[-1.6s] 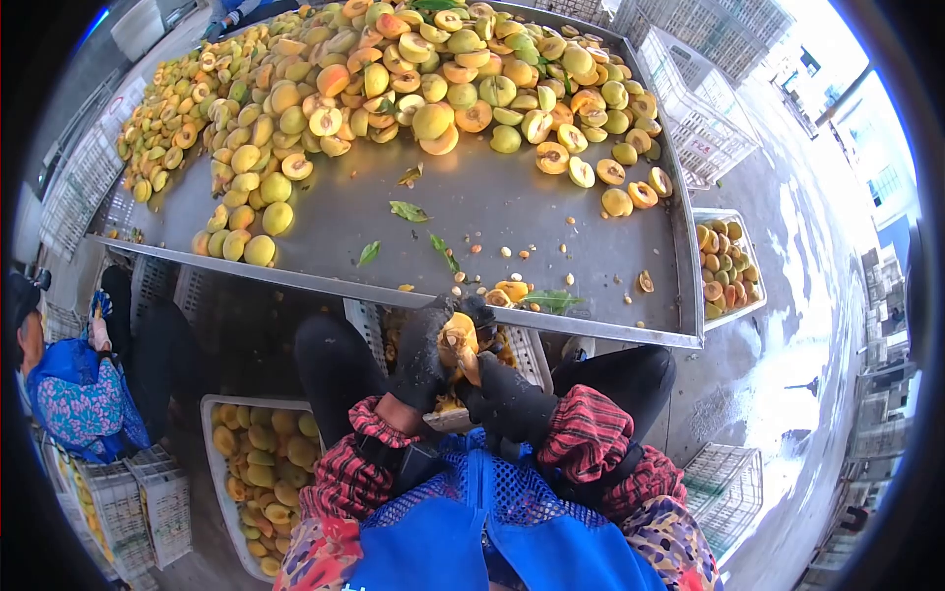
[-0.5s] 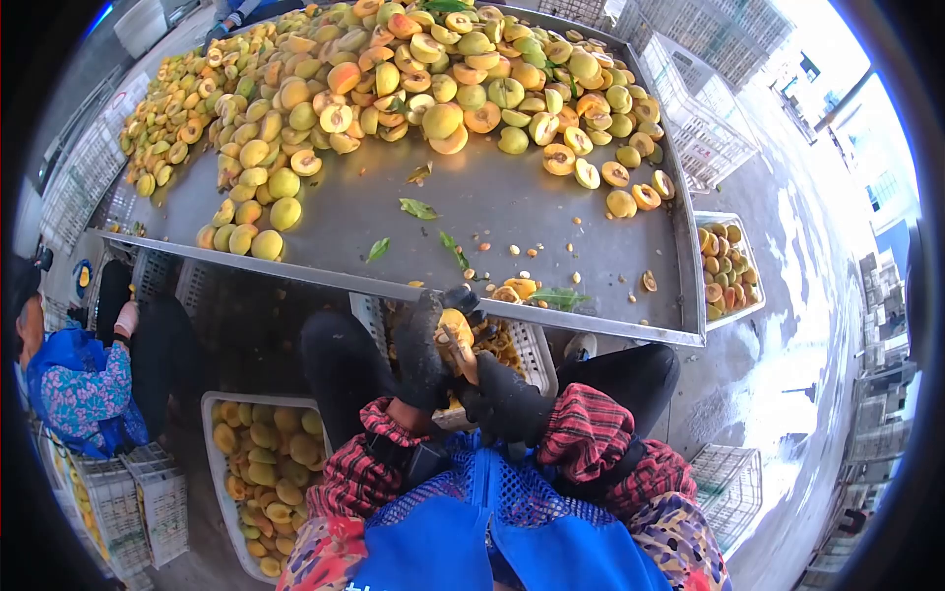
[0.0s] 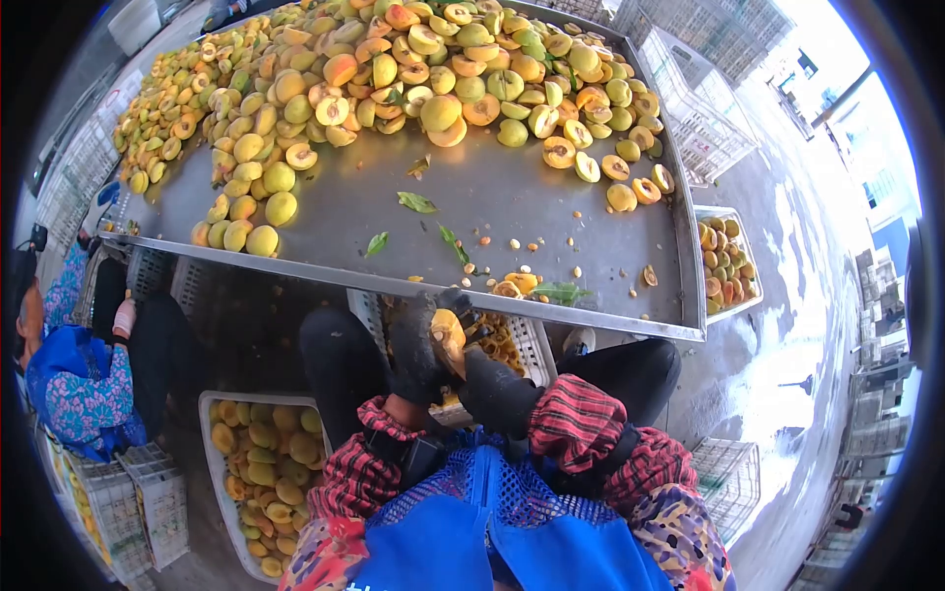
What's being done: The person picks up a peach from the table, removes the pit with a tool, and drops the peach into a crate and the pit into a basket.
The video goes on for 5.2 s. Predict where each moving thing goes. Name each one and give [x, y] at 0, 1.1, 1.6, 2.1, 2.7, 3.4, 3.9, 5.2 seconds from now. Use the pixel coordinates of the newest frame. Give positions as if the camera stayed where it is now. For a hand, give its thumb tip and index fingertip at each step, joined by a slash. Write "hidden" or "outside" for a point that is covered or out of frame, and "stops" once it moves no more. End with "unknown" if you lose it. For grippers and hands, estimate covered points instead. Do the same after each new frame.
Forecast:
wooden-handled pitting tool: [456, 361] [457, 367] [461, 369] [465, 365] [469, 352] [485, 392] [493, 380] [545, 324]
large yellow-orange peach half: [440, 114] [440, 114] [440, 114] [440, 114] [440, 114] [440, 114] [453, 105] [461, 321]
left hand: [448, 331]/[446, 310] [432, 311]/[458, 314] [437, 321]/[447, 319] [463, 338]/[455, 323] [455, 333]/[440, 306] [248, 412]/[244, 409] [468, 98]/[436, 87] [447, 279]/[489, 272]
right hand: [461, 387]/[461, 366] [447, 393]/[452, 392] [451, 395]/[456, 397] [462, 394]/[466, 383] [478, 375]/[481, 363] [487, 412]/[497, 405] [491, 396]/[484, 371] [539, 358]/[530, 335]

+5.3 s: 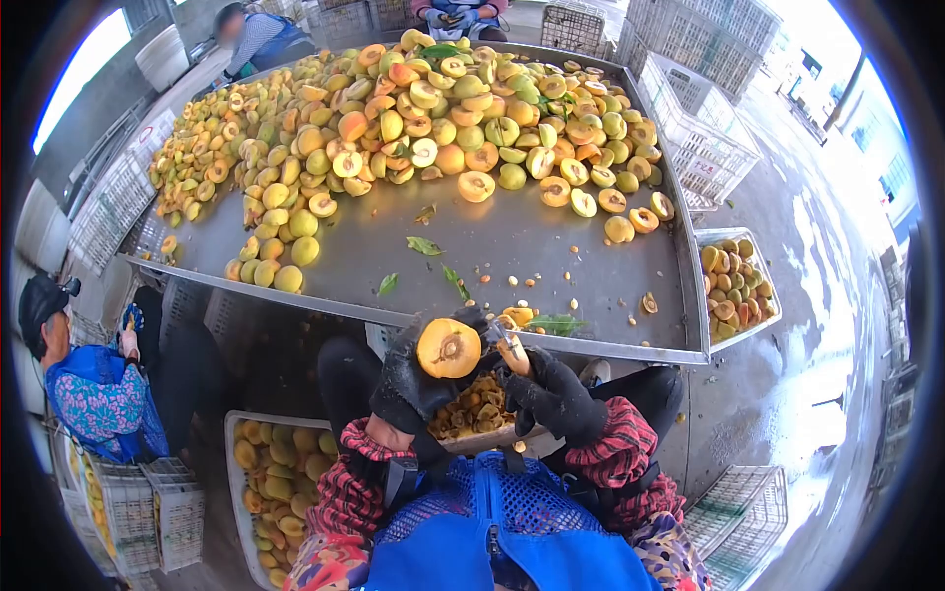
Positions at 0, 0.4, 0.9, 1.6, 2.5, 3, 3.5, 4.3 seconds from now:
wooden-handled pitting tool: [512, 352] [479, 369] [474, 369] [468, 379] [458, 395] [454, 390] [454, 395] [434, 389]
large yellow-orange peach half: [449, 349] [447, 357] [449, 362] [450, 367] [441, 378] [440, 373] [441, 375] [430, 361]
left hand: [427, 315]/[463, 306] [428, 333]/[460, 317] [436, 340]/[466, 326] [468, 368]/[464, 343] [451, 370]/[460, 355] [453, 371]/[453, 355] [453, 370]/[449, 362] [434, 363]/[436, 353]
right hand: [509, 382]/[503, 366] [476, 398]/[480, 380] [472, 398]/[483, 379] [468, 409]/[478, 392] [456, 421]/[464, 408] [450, 411]/[453, 415] [456, 422]/[458, 415] [427, 408]/[424, 417]

